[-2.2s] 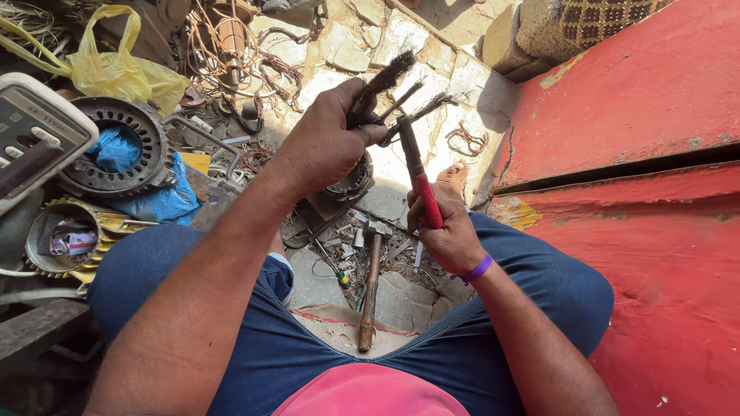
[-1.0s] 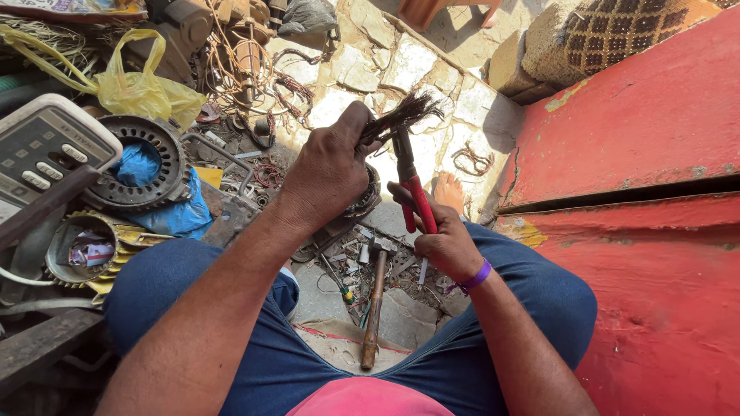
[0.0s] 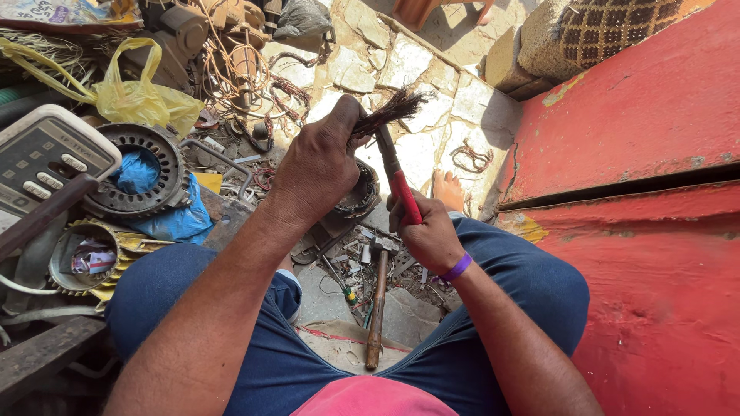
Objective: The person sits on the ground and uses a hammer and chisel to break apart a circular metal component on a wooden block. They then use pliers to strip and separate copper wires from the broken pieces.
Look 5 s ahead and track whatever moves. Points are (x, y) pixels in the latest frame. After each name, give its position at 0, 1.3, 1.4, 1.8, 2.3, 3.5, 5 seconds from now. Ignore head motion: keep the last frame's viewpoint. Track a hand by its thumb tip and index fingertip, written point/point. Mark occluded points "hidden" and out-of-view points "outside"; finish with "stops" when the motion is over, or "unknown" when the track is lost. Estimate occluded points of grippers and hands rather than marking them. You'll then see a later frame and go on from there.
red-handled pliers: (397, 179) (421, 156) (419, 159) (419, 176) (414, 206) (397, 219) (408, 199)
bundle of dark copper wires: (376, 120) (364, 148) (365, 151) (377, 164) (377, 173) (361, 192) (352, 170)
left hand: (349, 137)/(350, 120) (344, 140)/(361, 130) (345, 141)/(362, 129) (347, 148)/(368, 135) (369, 148)/(385, 134) (368, 159)/(389, 150) (343, 148)/(347, 139)
right hand: (404, 231)/(386, 219) (452, 185)/(439, 146) (441, 186)/(434, 151) (446, 208)/(440, 201) (454, 242)/(409, 207) (435, 251)/(388, 226) (442, 236)/(406, 202)

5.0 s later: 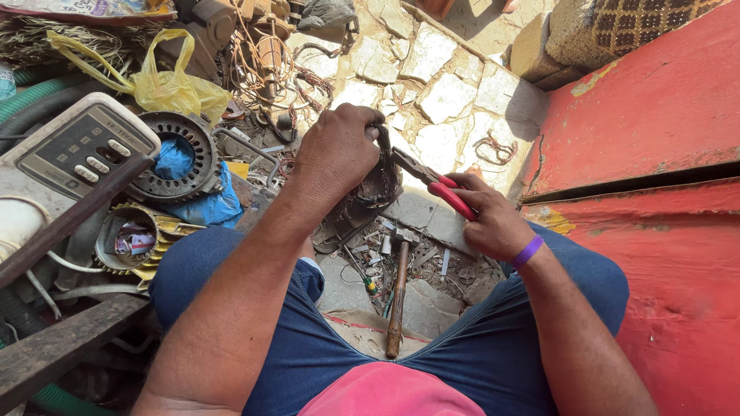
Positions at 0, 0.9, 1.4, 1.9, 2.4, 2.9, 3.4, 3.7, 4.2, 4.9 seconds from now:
red-handled pliers: (437, 185) (417, 193) (417, 190) (415, 187) (407, 191) (409, 189) (411, 185) (412, 184) (407, 186) (406, 189)
bundle of dark copper wires: (383, 156) (370, 172) (367, 174) (362, 175) (361, 173) (362, 171) (363, 167) (359, 167) (358, 165) (360, 138)
left hand: (375, 133)/(378, 125) (389, 140)/(381, 128) (385, 135)/(374, 127) (378, 131)/(366, 124) (381, 130)/(371, 122) (380, 126)/(370, 119) (377, 124)/(369, 118) (376, 123)/(366, 116) (376, 117)/(368, 110) (366, 105)/(370, 95)
right hand: (471, 222)/(435, 188) (450, 233)/(422, 207) (447, 227)/(421, 211) (445, 230)/(411, 191) (420, 232)/(404, 211) (432, 237)/(401, 199) (426, 236)/(402, 198) (432, 228)/(405, 209) (424, 235)/(403, 217) (425, 240)/(400, 192)

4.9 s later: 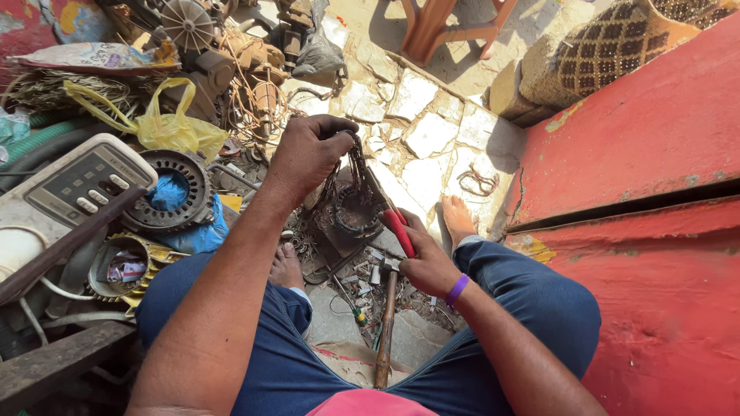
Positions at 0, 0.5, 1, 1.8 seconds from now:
red-handled pliers: (391, 215) (415, 177) (444, 162) (468, 161)
bundle of dark copper wires: (347, 168) (235, 243) outside (213, 356)
left hand: (352, 138)/(356, 129) (220, 211)/(211, 180) outside (204, 372)/(198, 369)
right hand: (408, 264)/(385, 218) (411, 213)/(397, 188) (442, 191)/(428, 171) (463, 192)/(455, 175)

